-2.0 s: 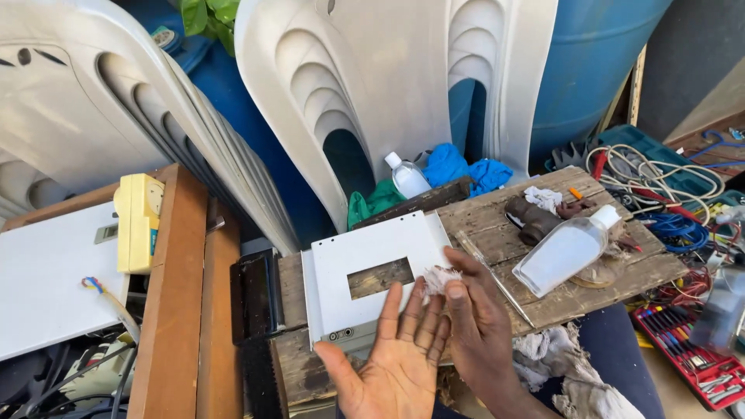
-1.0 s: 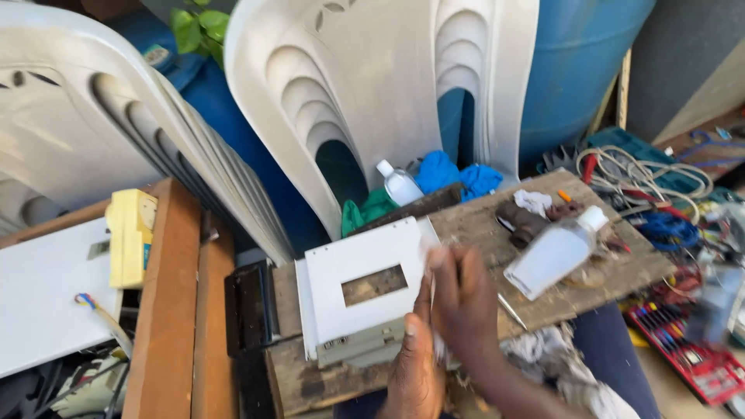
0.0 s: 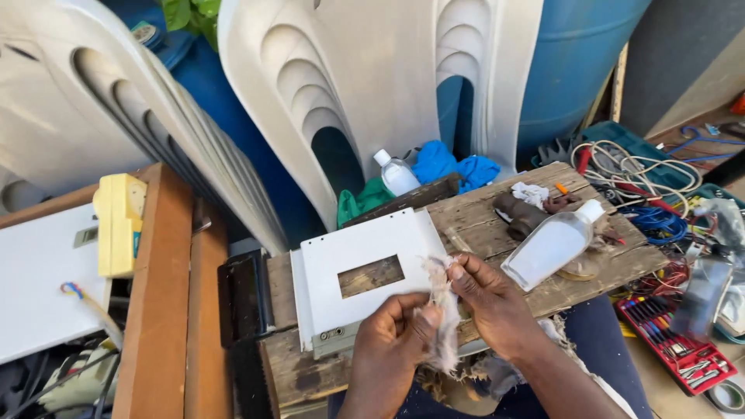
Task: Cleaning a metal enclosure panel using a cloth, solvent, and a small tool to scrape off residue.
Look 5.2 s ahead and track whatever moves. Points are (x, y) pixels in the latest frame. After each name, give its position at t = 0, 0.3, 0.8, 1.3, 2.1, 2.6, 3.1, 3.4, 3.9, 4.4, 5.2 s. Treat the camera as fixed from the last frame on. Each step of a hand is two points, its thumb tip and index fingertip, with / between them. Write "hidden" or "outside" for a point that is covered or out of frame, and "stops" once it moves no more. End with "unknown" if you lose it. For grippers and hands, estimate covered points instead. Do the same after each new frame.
small dirty white cloth: (441, 317) (440, 310) (430, 319) (472, 325) (424, 263) (425, 252) (412, 231) (422, 246) (439, 288) (415, 247) (419, 231)
left hand: (434, 308)/(434, 299) (405, 298)/(413, 312) (383, 307)/(380, 279) (451, 352)/(446, 336) (399, 299)/(395, 292) (394, 294)/(393, 298) (396, 295)/(393, 297) (401, 298)/(397, 294) (399, 297)/(395, 299) (401, 299)/(394, 308) (409, 303)/(402, 301)
right hand: (454, 271)/(446, 277) (462, 278)/(446, 269) (454, 293)/(465, 265) (469, 348)/(480, 271) (413, 309)/(419, 278) (422, 281)/(425, 275) (423, 227)/(411, 232) (429, 249)/(431, 263) (454, 285)/(449, 288) (420, 241)/(429, 249) (428, 226)/(421, 225)

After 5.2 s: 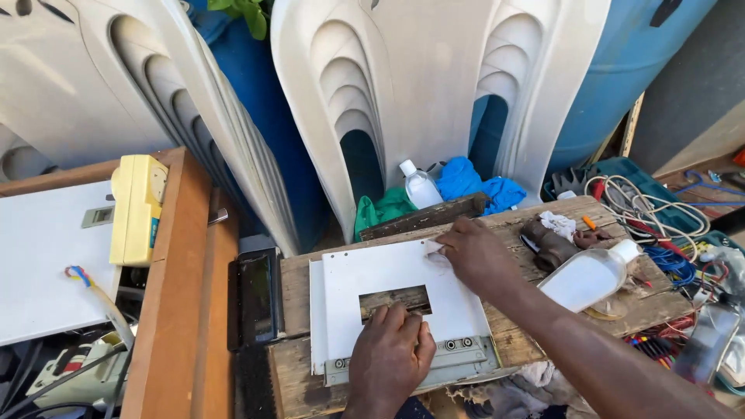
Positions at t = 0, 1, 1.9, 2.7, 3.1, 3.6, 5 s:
small dirty white cloth: (435, 250) (353, 329) (594, 340) (582, 300) (541, 317) (501, 300) (424, 286)
clear plastic solvent bottle with white cap: (585, 278) (585, 278) (585, 278) (527, 270) (520, 266) (478, 255) (396, 245)
left hand: (425, 327)/(417, 323) (431, 336)/(417, 342) (438, 319)/(432, 310) (525, 314)/(509, 282) (403, 331)/(399, 309) (405, 329)/(400, 318) (413, 335)/(400, 339)
right hand: (447, 247)/(438, 244) (360, 317)/(344, 323) (601, 319)/(585, 317) (543, 305)/(552, 289) (542, 276)/(585, 239) (490, 260)/(529, 214) (402, 245)/(423, 221)

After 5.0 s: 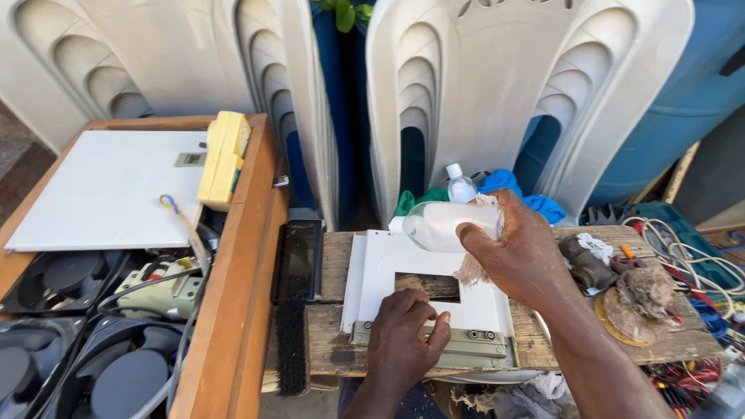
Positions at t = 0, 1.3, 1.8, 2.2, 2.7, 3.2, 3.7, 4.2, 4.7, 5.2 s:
small dirty white cloth: (473, 268) (617, 337) (473, 281) (446, 290) (436, 279) (495, 342) (628, 367) (657, 344) (482, 258) (461, 243)
clear plastic solvent bottle with white cap: (452, 227) (593, 282) (447, 240) (414, 254) (409, 239) (477, 283) (628, 318) (613, 296) stops
left hand: (446, 318)/(432, 320) (443, 316)/(433, 318) (451, 319)/(433, 322) (451, 319)/(433, 323) (451, 320)/(435, 323) (480, 304)/(468, 284) (571, 331)/(560, 300) (447, 313)/(443, 298) (460, 312)/(447, 307) (453, 307)/(446, 312)
right hand: (461, 225)/(480, 210) (628, 285)/(662, 257) (464, 238)/(484, 237) (429, 249)/(437, 232) (422, 236)/(442, 208) (519, 305)/(508, 288) (612, 339)/(619, 332) (641, 328)/(653, 328) (490, 285)/(473, 263) (473, 237)/(475, 232)

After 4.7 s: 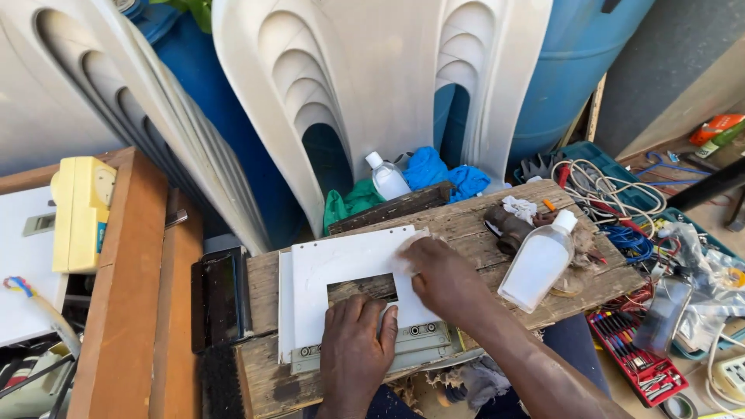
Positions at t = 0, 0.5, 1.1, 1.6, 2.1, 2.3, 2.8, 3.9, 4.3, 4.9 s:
small dirty white cloth: (409, 248) (390, 235) (384, 237) (348, 261) (315, 259) (373, 260) (299, 293) (303, 271) (377, 327) (406, 307)
left hand: (395, 311)/(383, 308) (387, 308)/(383, 312) (389, 308)/(381, 312) (389, 308)/(381, 314) (384, 309)/(380, 319) (386, 308)/(378, 320) (398, 310)/(383, 327) (406, 325)/(392, 307) (301, 354)/(276, 296) (313, 348)/(269, 299)
right hand: (421, 275)/(402, 255) (399, 227)/(401, 221) (408, 226)/(398, 230) (370, 254)/(370, 261) (341, 278)/(311, 265) (403, 267)/(370, 262) (314, 309)/(310, 314) (306, 273)/(299, 275) (369, 326)/(378, 325) (425, 313)/(407, 320)

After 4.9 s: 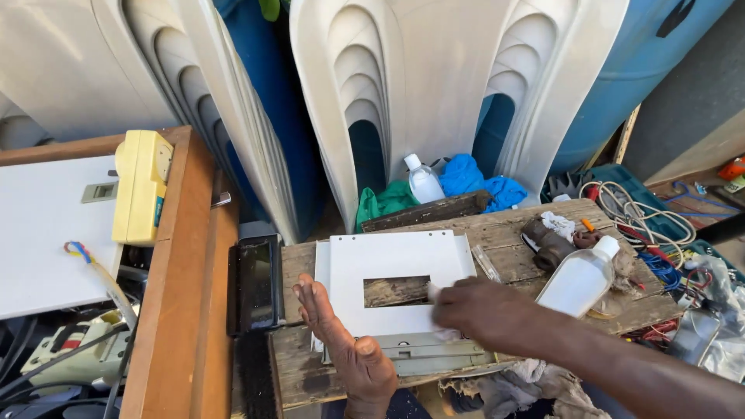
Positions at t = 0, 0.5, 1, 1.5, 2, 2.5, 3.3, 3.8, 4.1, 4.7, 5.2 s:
small dirty white cloth: (441, 312) (395, 289) (356, 269) (446, 299) (440, 241) (450, 250) (446, 246) (446, 227) (458, 311) (462, 293) (453, 247)
left hand: (364, 344)/(317, 290) (383, 335)/(327, 286) (379, 329)/(326, 280) (386, 306)/(365, 282) (433, 307)/(412, 308) stops
right hand: (460, 320)/(441, 326) (340, 319)/(342, 316) (359, 266)/(351, 260) (448, 288)/(452, 295) (467, 248)/(456, 257) (477, 256)/(464, 236) (464, 238)/(458, 235) (469, 231)/(455, 219) (477, 302)/(473, 312) (476, 296)/(471, 312) (470, 249)/(468, 259)

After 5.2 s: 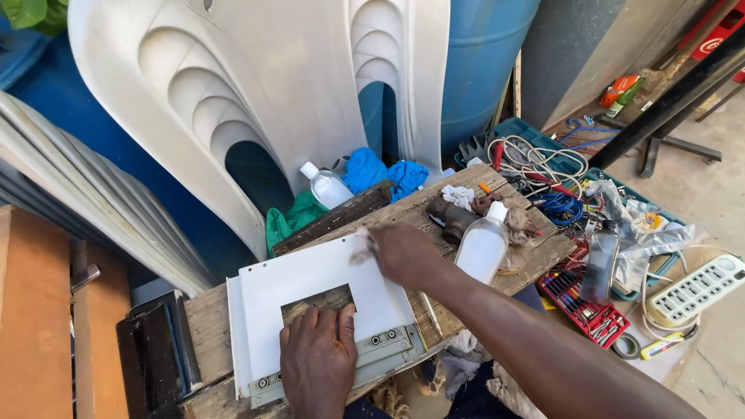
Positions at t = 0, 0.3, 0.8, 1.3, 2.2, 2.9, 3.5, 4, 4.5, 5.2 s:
small dirty white cloth: (362, 248) (403, 332) (404, 317) (388, 368) (339, 380) (363, 319) (347, 344) (374, 284) (323, 370) (299, 385)
white metal enclosure panel with rectangular cutout: (319, 310) (324, 310) (310, 308) (304, 312) (307, 312) (300, 309) (297, 316) (297, 312) (303, 314) (292, 315)
left hand: (351, 311)/(337, 327) (356, 313)/(339, 326) (347, 310)/(329, 316) (327, 312)/(320, 324) (339, 304)/(335, 306) (326, 299)/(333, 297) (310, 286)/(331, 292) (317, 291)/(331, 285) (314, 282)/(333, 299) (302, 281)/(327, 300)
right hand: (378, 245)/(381, 255) (418, 326)/(430, 345) (416, 307)/(400, 300) (400, 364)/(391, 355) (349, 377)/(346, 379) (379, 320)/(382, 320) (400, 381)/(377, 354) (387, 302)/(376, 293) (344, 403)/(317, 395) (321, 391)/(298, 371)

